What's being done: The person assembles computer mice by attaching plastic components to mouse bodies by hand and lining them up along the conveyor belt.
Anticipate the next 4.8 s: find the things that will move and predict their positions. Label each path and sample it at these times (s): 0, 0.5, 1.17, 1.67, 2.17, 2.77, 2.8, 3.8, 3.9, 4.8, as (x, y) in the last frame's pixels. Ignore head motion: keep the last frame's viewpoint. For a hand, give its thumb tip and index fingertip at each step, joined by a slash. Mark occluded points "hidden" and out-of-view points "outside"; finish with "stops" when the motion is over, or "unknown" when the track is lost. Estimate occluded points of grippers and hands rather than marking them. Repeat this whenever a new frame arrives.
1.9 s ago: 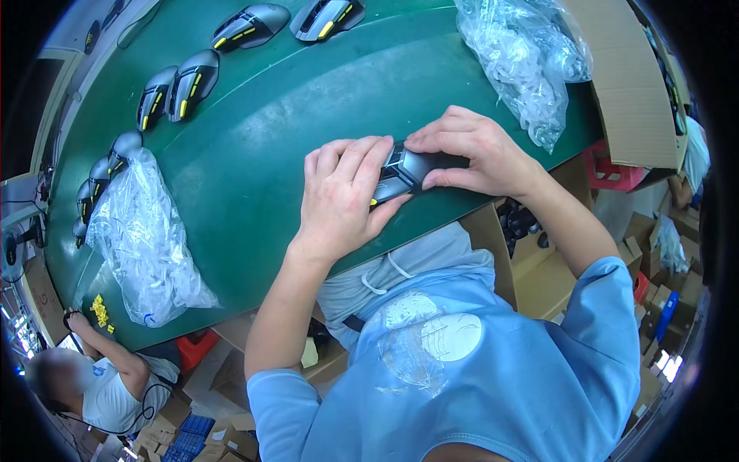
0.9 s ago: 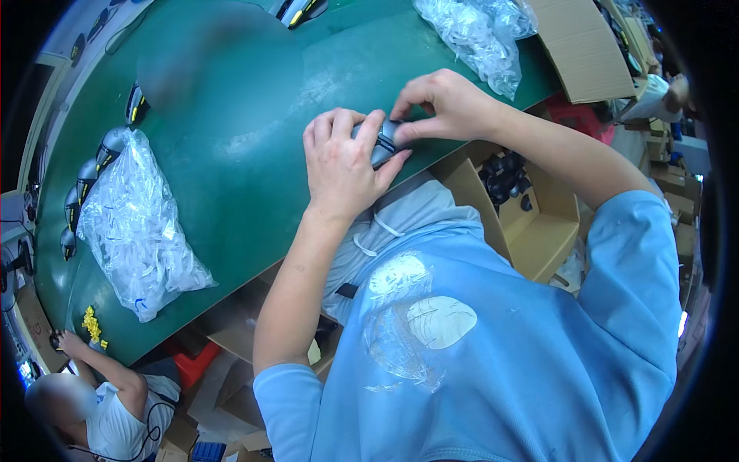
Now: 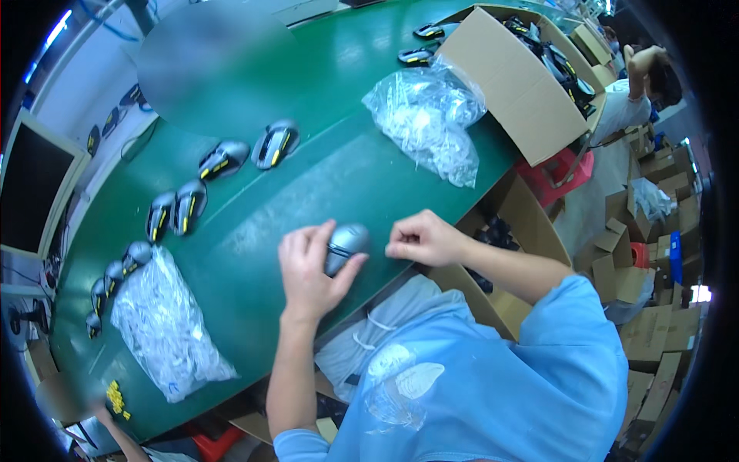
gray and black mouse with yellow buttons: (342, 251) (319, 110) (297, 117) stops
gray and black mouse with yellow buttons: (417, 57) (385, 79) (333, 121) (345, 237) (312, 259) (319, 260) (320, 259) (330, 258) (331, 256) (325, 260)
rounded gray mouse cover: (352, 238) (327, 102) (319, 106) (313, 110) stops
left hand: (358, 257)/(332, 223) (325, 125)/(307, 92) (333, 235)/(289, 183) (321, 242)/(311, 229) (322, 207)/(314, 187) (327, 272)/(309, 238) (327, 270)/(309, 237) (347, 266)/(319, 228) (345, 266)/(324, 234) (342, 264)/(313, 229)
right hand: (387, 252)/(396, 251) (396, 73)/(384, 63) (324, 132)/(332, 107) (387, 227)/(381, 231) (463, 179)/(457, 173) (438, 180)/(442, 175) (440, 180)/(444, 174) (343, 236)/(335, 231) (344, 233)/(335, 229) (344, 262)/(329, 238)

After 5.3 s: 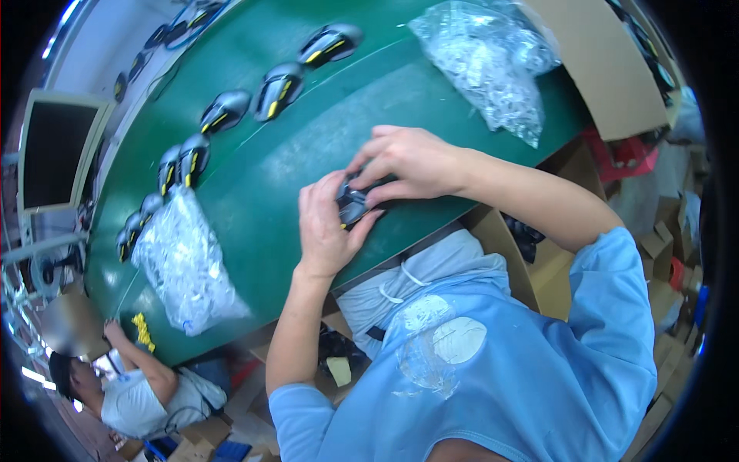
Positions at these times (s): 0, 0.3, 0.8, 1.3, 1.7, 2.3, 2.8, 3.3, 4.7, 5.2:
gray and black mouse with yellow buttons: (353, 201) (336, 198) (328, 195) (328, 197) (365, 193) (374, 195) (381, 193) (379, 194) (395, 194) (383, 203)
rounded gray mouse cover: hidden hidden hidden hidden (493, 180) (393, 184) (392, 176) (394, 173) (418, 175) (400, 187)
left hand: (374, 209)/(346, 170) (362, 204)/(331, 165) (341, 204)/(326, 170) (342, 205)/(325, 170) (377, 208)/(359, 164) (394, 209)/(371, 164) (404, 202)/(376, 168) (399, 203)/(374, 172) (407, 200)/(380, 174) (399, 213)/(373, 176)
right hand: (374, 202)/(359, 184) (361, 200)/(346, 183) (508, 216)/(512, 211) (516, 216)/(516, 210) (518, 184)/(523, 163) (403, 192)/(386, 169) (404, 193)/(390, 170) (395, 199)/(400, 175) (389, 186)/(412, 167) (396, 172)/(406, 181)

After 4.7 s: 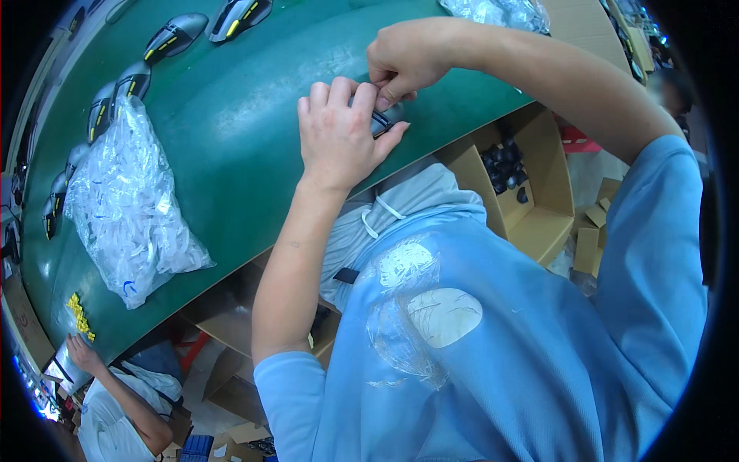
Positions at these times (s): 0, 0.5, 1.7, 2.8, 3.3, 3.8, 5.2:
gray and black mouse with yellow buttons: (380, 120) (368, 127) (400, 132) outside stops
rounded gray mouse cover: (391, 113) (383, 114) (407, 121) outside stops
left hand: (395, 124)/(372, 94) (387, 137)/(366, 94) (412, 141)/(393, 104) (383, 105)/(363, 65) (412, 177)/(394, 150) (403, 151)/(386, 143) (372, 198)/(354, 194)
right hand: (380, 107)/(402, 93) (388, 94)/(393, 107) (406, 119)/(424, 116) unknown

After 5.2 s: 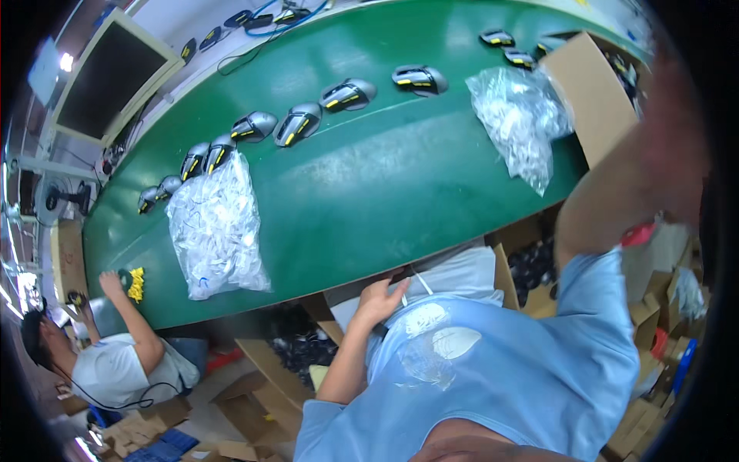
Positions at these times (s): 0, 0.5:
left hand: (406, 282)/(396, 276) (413, 309)/(402, 290)

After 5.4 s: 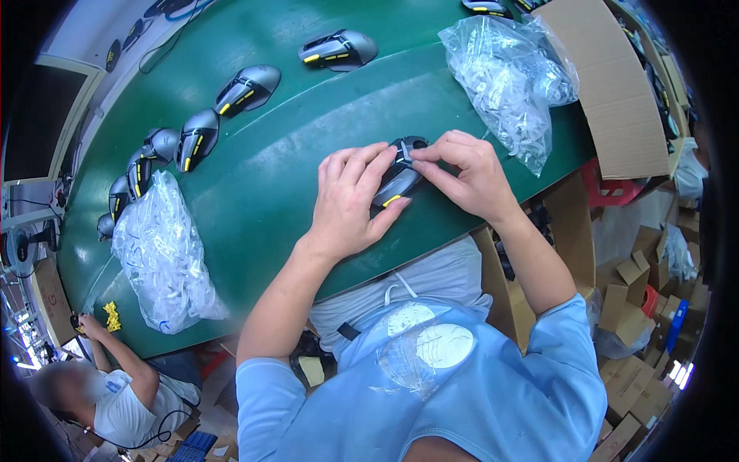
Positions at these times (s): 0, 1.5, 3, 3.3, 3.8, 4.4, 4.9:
gray and black mouse with yellow buttons: (396, 173) (362, 169) (382, 197) (381, 196) (382, 195) (386, 196) (393, 201)
left hand: (401, 200)/(391, 148) (371, 179)/(371, 141) (384, 215)/(380, 163) (385, 215)/(380, 160) (388, 213)/(381, 159) (410, 216)/(395, 164) (411, 213)/(399, 168)
right hand: (420, 163)/(418, 154) (492, 234)/(493, 231) (409, 159)/(397, 147) (415, 211)/(395, 165) (416, 206)/(403, 167) (421, 207)/(408, 175) (400, 187)/(430, 185)

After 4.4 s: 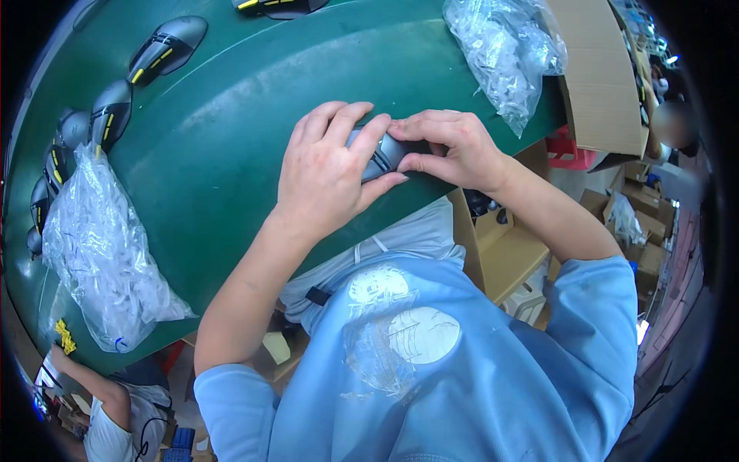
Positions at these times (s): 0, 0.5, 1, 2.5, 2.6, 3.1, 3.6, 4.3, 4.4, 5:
gray and black mouse with yellow buttons: (372, 154) (383, 158) (364, 160) outside stops
gray and black mouse with yellow buttons: outside outside outside (355, 148) (358, 154) (354, 153) (350, 151) (355, 150) (349, 149) (337, 159)
rounded gray mouse cover: (391, 149) (403, 149) (379, 155) outside stops
translucent V-shaped plastic strip: (471, 145) (471, 145) hidden hidden (442, 132) (386, 142) (373, 130) hidden hidden hidden
left hand: (392, 176)/(381, 117) (394, 172)/(386, 122) (377, 179)/(373, 129) (339, 176)/(340, 118) (345, 181)/(345, 123) (352, 177)/(350, 116) (353, 175)/(367, 120) (344, 172)/(353, 121) (336, 169)/(344, 117) (321, 178)/(324, 124)
right hand: (405, 165)/(391, 131) (387, 143)/(415, 142) (378, 152)/(394, 145) (454, 145)/(454, 140) (438, 154)/(438, 144) (396, 159)/(389, 143) (390, 154)/(384, 139) (382, 185)/(365, 147) (366, 186)/(348, 140) (446, 186)/(449, 183)

